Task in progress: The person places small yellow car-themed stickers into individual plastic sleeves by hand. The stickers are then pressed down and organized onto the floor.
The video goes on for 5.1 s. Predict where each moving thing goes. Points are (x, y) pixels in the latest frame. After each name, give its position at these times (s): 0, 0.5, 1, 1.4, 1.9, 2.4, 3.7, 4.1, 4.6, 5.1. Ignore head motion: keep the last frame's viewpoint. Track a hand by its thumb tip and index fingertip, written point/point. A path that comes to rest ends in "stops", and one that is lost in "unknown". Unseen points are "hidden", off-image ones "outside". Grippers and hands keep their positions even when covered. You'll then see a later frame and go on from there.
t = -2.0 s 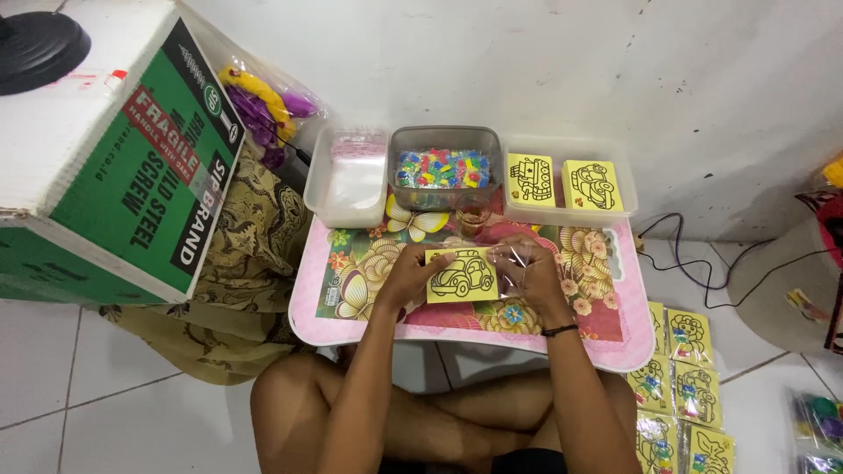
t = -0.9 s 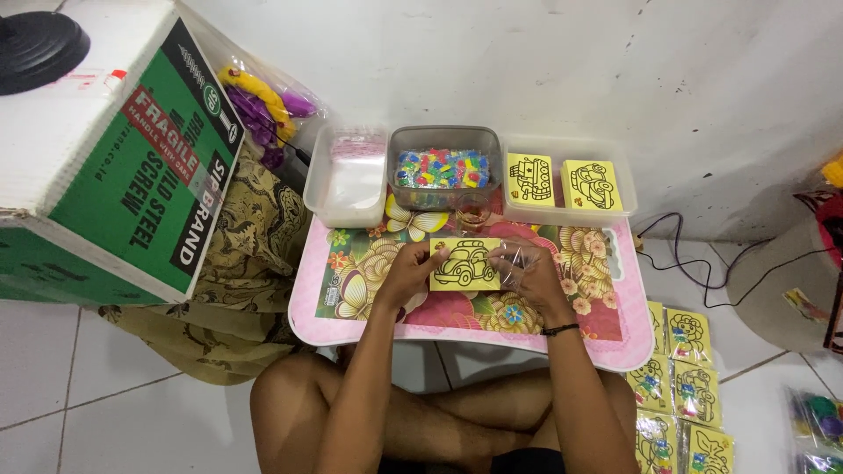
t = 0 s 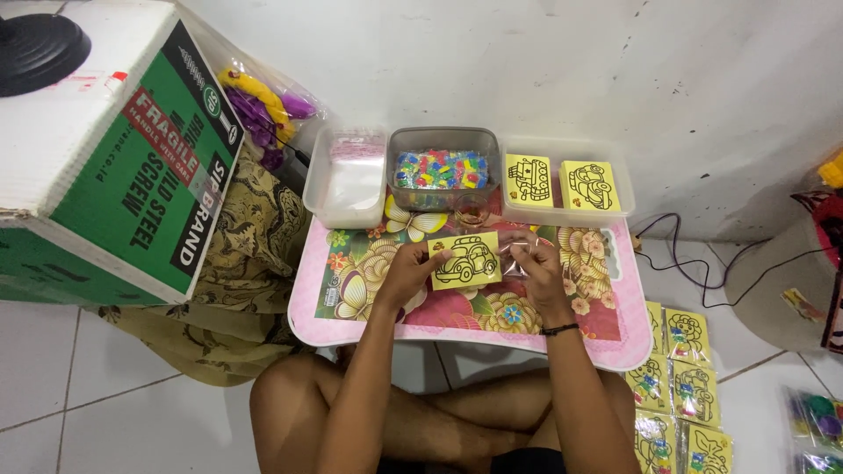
left hand: (446, 256)/(451, 260) (446, 257)/(450, 263) (444, 254)/(449, 257) (442, 251)/(447, 248) (442, 247)/(449, 252) (440, 247)/(444, 262) (436, 247)/(442, 260) stops
right hand: (511, 247)/(500, 254) (520, 238)/(504, 246) (524, 238)/(498, 244) (495, 257)/(491, 239) (533, 232)/(502, 242) (535, 232)/(505, 240) (454, 175)/(449, 179) (452, 181)/(454, 183) (454, 175)/(458, 185) (466, 172)/(470, 165)

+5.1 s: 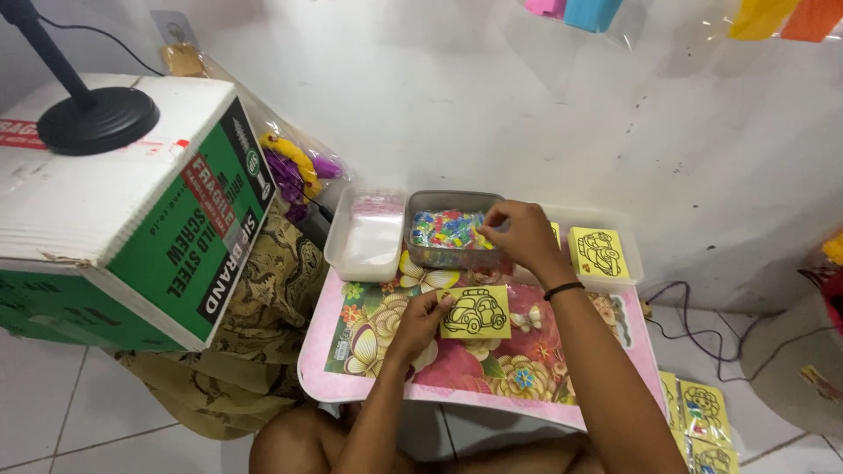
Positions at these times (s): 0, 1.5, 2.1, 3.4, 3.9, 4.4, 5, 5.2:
small packet of multicolored pieces: (483, 233) (487, 304) (483, 322) (479, 313) stops
left hand: (448, 300)/(455, 313) (453, 300)/(458, 314) (455, 304)/(461, 314) (467, 322)/(463, 321) (460, 322)/(462, 319) (457, 321)/(460, 320) (464, 312)/(448, 334) (462, 310)/(446, 330)
right hand: (484, 235)/(488, 229) (508, 303)/(513, 298) (501, 321)/(501, 310) (498, 315)/(501, 310) (494, 318)/(497, 307) (494, 320)/(494, 310) (492, 317)/(506, 314) (489, 313)/(523, 310)

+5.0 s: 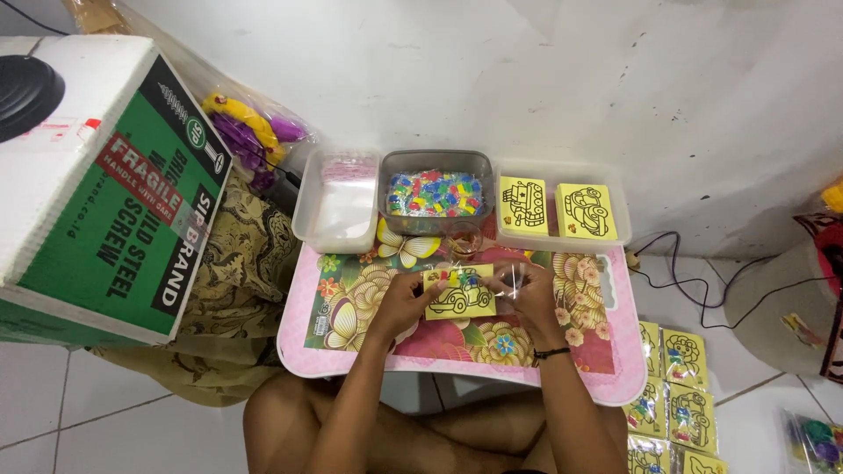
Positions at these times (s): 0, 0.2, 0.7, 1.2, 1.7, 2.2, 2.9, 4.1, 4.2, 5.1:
yellow car sticker card in clear plastic sleeve: (461, 291) (458, 291) (462, 294) (461, 294) (461, 297) (458, 300) (464, 301) (465, 286) (461, 274) (452, 271)
left hand: (444, 283)/(427, 306) (442, 281)/(426, 302) (441, 285)/(432, 302) (444, 284)/(432, 305) (443, 281)/(428, 304) (443, 284)/(425, 306) (449, 291)/(429, 308) (444, 282)/(442, 274) (441, 279)/(435, 274) (447, 289)/(447, 267)
right hand: (477, 283)/(491, 279) (472, 281)/(508, 276) (473, 284)/(481, 274) (479, 280)/(485, 275) (474, 285)/(484, 280) (472, 290)/(480, 286) (473, 289)/(483, 291) (523, 264)/(502, 252) (552, 249)/(506, 255) (479, 283)/(473, 280)

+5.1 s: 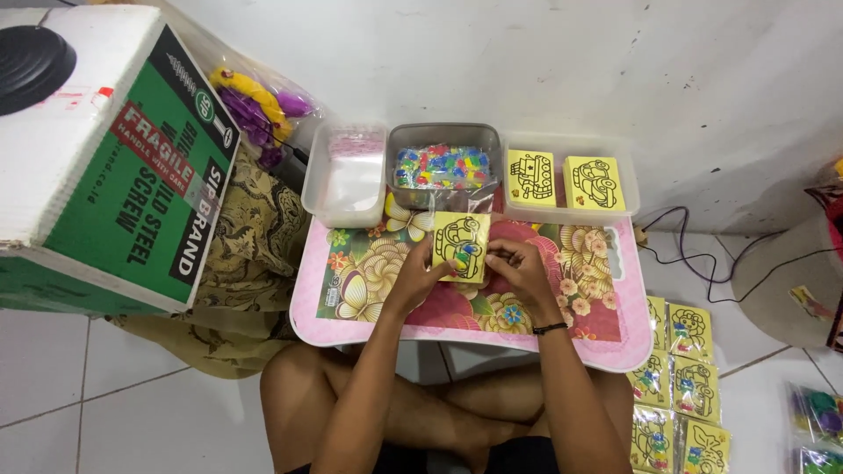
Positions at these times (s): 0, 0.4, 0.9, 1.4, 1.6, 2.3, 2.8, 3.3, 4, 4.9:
yellow car sticker card in clear plastic sleeve: (461, 246) (459, 248) (457, 252) (464, 253) (466, 253) (464, 254) (470, 252) (469, 262) (472, 277) (473, 275)
small packet of multicolored pieces: (465, 254) (465, 255) (460, 261) (468, 260) (472, 261) (470, 261) (474, 260) (470, 271) (473, 288) (472, 287)
left hand: (456, 264)/(456, 242) (464, 274)/(438, 230) (455, 273)/(435, 221) (464, 277)/(456, 234) (460, 269)/(457, 234) (466, 280)/(454, 231) (468, 272)/(456, 234) (450, 255)/(455, 244) (450, 251)/(438, 226) (444, 249)/(448, 234)
right hand: (487, 258)/(482, 256) (483, 259)/(479, 255) (478, 265)/(478, 260) (482, 263)/(486, 258) (488, 260)/(490, 253) (480, 262)/(487, 261) (484, 259)/(491, 257) (485, 264)/(495, 258) (486, 262)/(501, 209) (488, 260)/(487, 231)

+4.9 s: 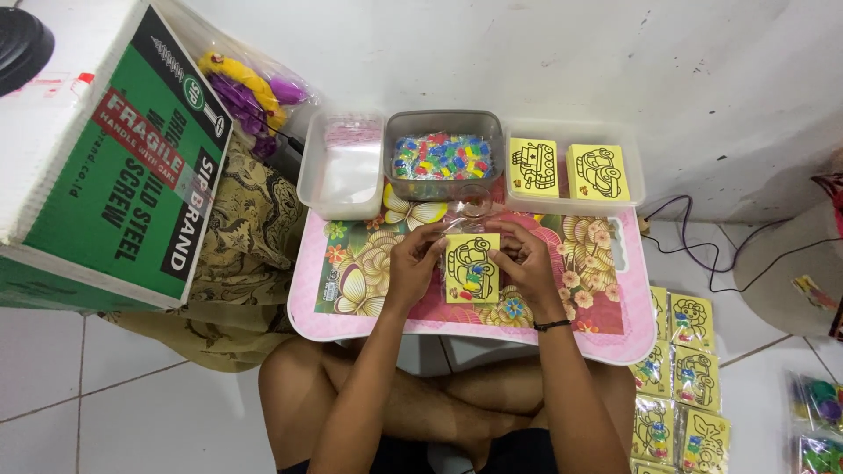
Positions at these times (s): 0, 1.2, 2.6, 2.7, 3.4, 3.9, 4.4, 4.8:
left hand: (443, 241)/(447, 225) (446, 242)/(451, 240) (461, 257)/(463, 256) (460, 257)/(464, 256) (472, 269)/(464, 238) (473, 270)/(464, 237) (457, 258)/(450, 236) (461, 256)/(458, 238)
right hand: (488, 252)/(487, 222) (495, 241)/(492, 239) (508, 245)/(504, 236) (510, 244)/(506, 233) (479, 262)/(484, 234) (477, 264)/(484, 234) (476, 265)/(485, 235) (494, 264)/(515, 224)

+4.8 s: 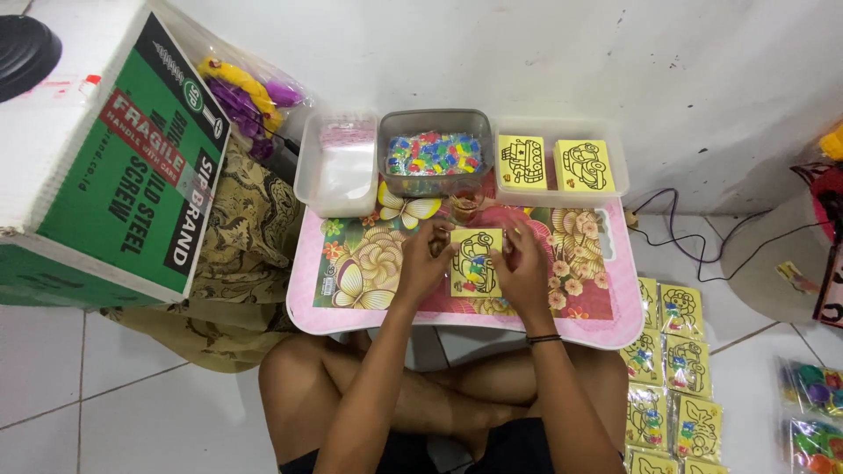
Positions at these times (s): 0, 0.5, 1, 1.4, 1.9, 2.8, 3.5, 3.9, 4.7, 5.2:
yellow car sticker card in clear plastic sleeve: (476, 262) (492, 263) (491, 267) (537, 264) (712, 332) (692, 368) stops
small packet of multicolored pieces: (474, 273) (493, 275) (494, 278) (538, 275) (709, 344) hidden hidden hidden hidden hidden
left hand: (456, 248)/(453, 230) (459, 242)/(460, 228) (455, 245)/(460, 230) (449, 251)/(460, 242) (451, 253)/(461, 249) (444, 255)/(449, 250) stops
right hand: (488, 253)/(507, 215) (511, 250)/(529, 218) (506, 253)/(508, 248) (560, 260)/(559, 249) (743, 344)/(744, 326) (712, 369)/(727, 362) (671, 350)/(700, 350) (655, 352)/(693, 349) (653, 352)/(691, 352) (641, 359)/(685, 349)

